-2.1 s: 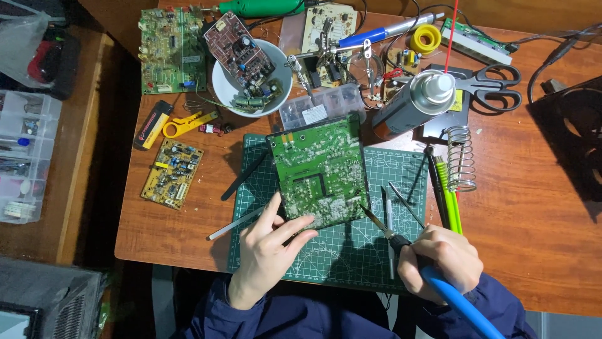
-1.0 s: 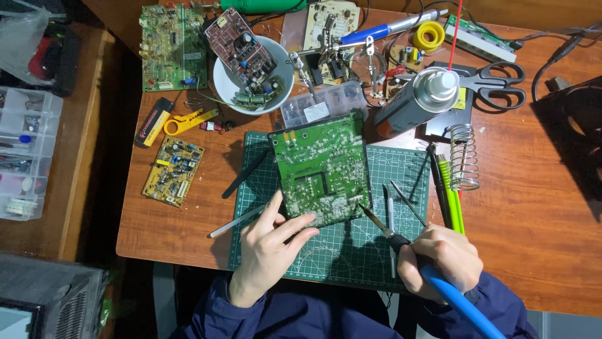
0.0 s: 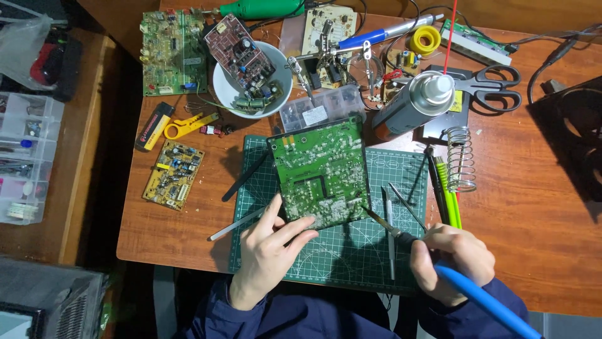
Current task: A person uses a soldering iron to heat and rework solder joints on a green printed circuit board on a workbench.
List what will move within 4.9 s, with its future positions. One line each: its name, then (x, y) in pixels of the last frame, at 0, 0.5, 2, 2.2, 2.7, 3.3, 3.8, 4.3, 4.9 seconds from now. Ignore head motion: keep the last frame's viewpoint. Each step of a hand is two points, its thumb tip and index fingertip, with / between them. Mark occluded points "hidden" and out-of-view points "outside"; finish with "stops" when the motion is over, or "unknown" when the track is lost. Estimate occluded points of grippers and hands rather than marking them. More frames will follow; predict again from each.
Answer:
blue-handled soldering iron: (438, 266) (444, 247) (432, 269) (432, 270) (424, 272) (424, 272) (424, 273) (439, 271) (432, 270)
right hand: (415, 240)/(425, 248) (411, 240)/(424, 227) (405, 242)/(414, 254) (407, 244)/(416, 254) (399, 244)/(409, 253) (397, 247)/(408, 252) (398, 246)/(409, 253) (414, 245)/(424, 257) (407, 243)/(418, 255)

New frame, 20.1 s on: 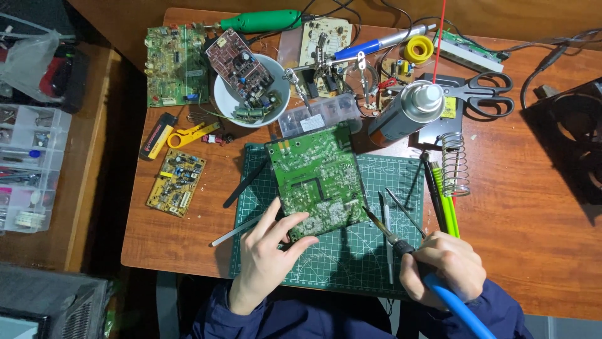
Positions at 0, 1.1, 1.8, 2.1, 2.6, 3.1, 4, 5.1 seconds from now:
blue-handled soldering iron: (430, 279) (434, 266) (429, 258) (419, 263) (417, 269) (407, 272) (403, 273) (400, 274)
left hand: (314, 238)/(306, 218) (299, 240)/(302, 222) stops
right hand: (404, 250)/(414, 258) (439, 277)/(417, 243) (395, 258)/(408, 240) (389, 248)/(410, 247) (389, 249)/(400, 252) (385, 256)/(391, 256) (378, 263)/(384, 259) (375, 264)/(384, 254)

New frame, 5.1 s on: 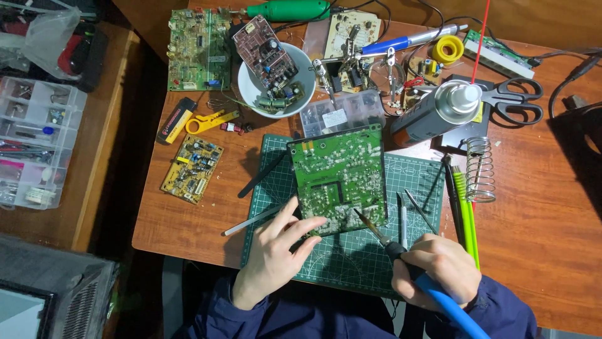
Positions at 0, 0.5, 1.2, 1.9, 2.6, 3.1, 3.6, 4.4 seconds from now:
blue-handled soldering iron: (420, 278) (417, 285) (416, 280) (413, 280) (411, 285) (412, 285) (411, 287) (402, 288)
right hand: (394, 265)/(404, 256) (392, 268)/(398, 264) (391, 266)/(398, 257) (388, 266)/(395, 258) (384, 267)/(390, 263) (385, 267)/(392, 263) (384, 267)/(392, 263) (375, 272)/(383, 265)

